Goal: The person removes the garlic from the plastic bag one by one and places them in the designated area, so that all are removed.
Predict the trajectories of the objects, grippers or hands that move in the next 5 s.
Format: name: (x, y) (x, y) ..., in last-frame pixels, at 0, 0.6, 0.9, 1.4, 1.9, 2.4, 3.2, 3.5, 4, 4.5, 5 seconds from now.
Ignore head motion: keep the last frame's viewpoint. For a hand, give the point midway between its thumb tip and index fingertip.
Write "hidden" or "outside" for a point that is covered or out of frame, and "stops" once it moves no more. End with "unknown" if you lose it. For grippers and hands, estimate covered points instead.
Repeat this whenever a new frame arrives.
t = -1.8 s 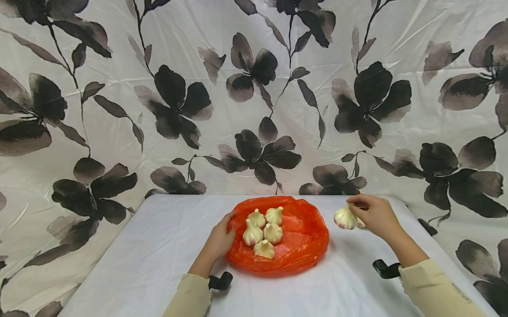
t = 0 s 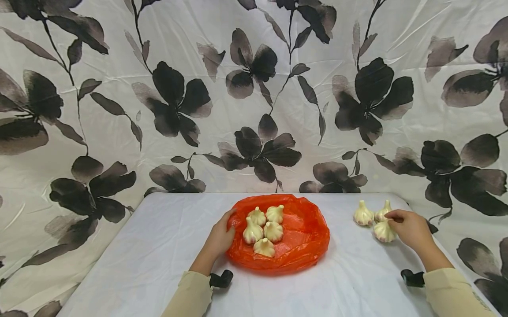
right hand: (378, 218) (376, 217) (374, 219) (365, 212) (347, 206) (327, 204) (295, 205) (287, 207) (275, 211) (267, 216) (262, 222)

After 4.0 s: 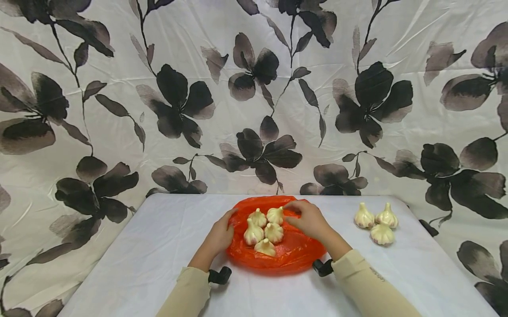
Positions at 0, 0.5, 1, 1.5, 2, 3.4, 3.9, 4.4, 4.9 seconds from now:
white garlic bulb: (273, 232) (273, 232) (273, 232) (272, 233) (272, 232) (297, 222) (314, 218) (333, 216) (347, 218)
right hand: (276, 213) (268, 217) (262, 223) (261, 226) (263, 223) (288, 211) (306, 206) (325, 204) (340, 204)

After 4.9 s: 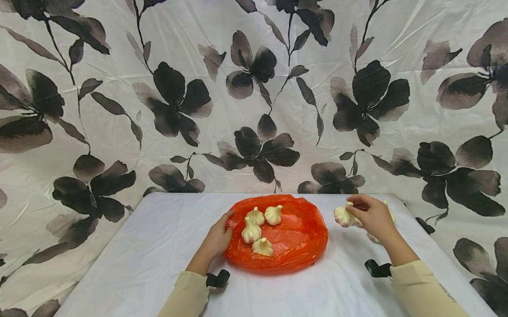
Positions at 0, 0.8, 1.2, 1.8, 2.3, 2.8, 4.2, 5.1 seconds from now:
white garlic bulb: (344, 216) (354, 222) (357, 226) stops
right hand: (338, 203) (347, 210) (349, 214) (351, 217) (351, 216) (347, 213) (301, 212) (271, 222)

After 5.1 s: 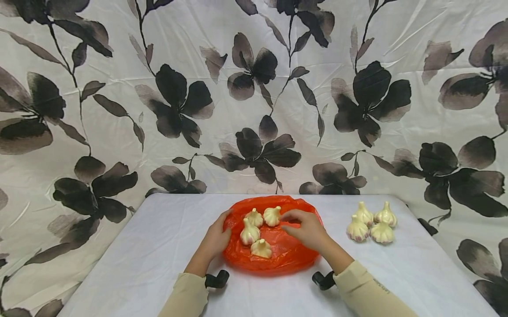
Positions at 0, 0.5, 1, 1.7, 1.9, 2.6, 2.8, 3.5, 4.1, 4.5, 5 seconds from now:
white garlic bulb: (261, 248) (261, 248) (261, 248) (261, 248) (264, 246) (276, 234) (280, 230) (303, 216) (332, 207) (351, 203) (376, 203)
right hand: (272, 223) (260, 232) (253, 240) (254, 238) (255, 234) (268, 221) (272, 218) (295, 204) (325, 194) (345, 190) (371, 189)

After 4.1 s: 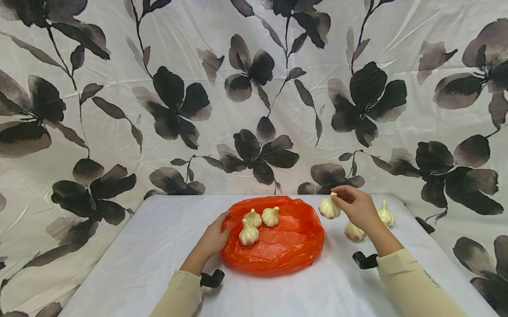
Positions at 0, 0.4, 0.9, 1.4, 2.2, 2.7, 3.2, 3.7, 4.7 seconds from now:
white garlic bulb: (329, 207) (348, 202) (373, 203) (392, 208) (403, 222) (401, 230) stops
right hand: (323, 194) (343, 190) (368, 188) (387, 193) (400, 209) (398, 217) (399, 220) (389, 212) (339, 202)

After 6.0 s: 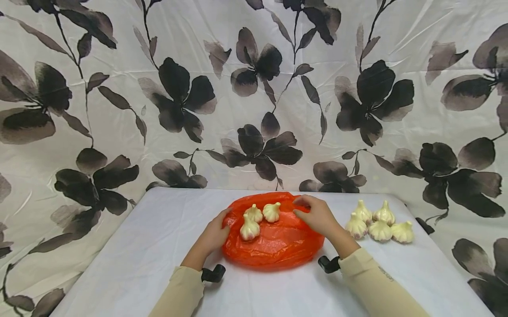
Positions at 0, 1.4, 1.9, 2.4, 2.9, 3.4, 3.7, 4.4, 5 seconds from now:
white garlic bulb: (249, 229) (249, 229) (249, 231) (250, 232) (256, 228) (267, 220) (277, 218) (313, 214) (345, 217)
right hand: (286, 207) (245, 213) (239, 215) (239, 218) (245, 213) (258, 208) (268, 206) (305, 201) (338, 203)

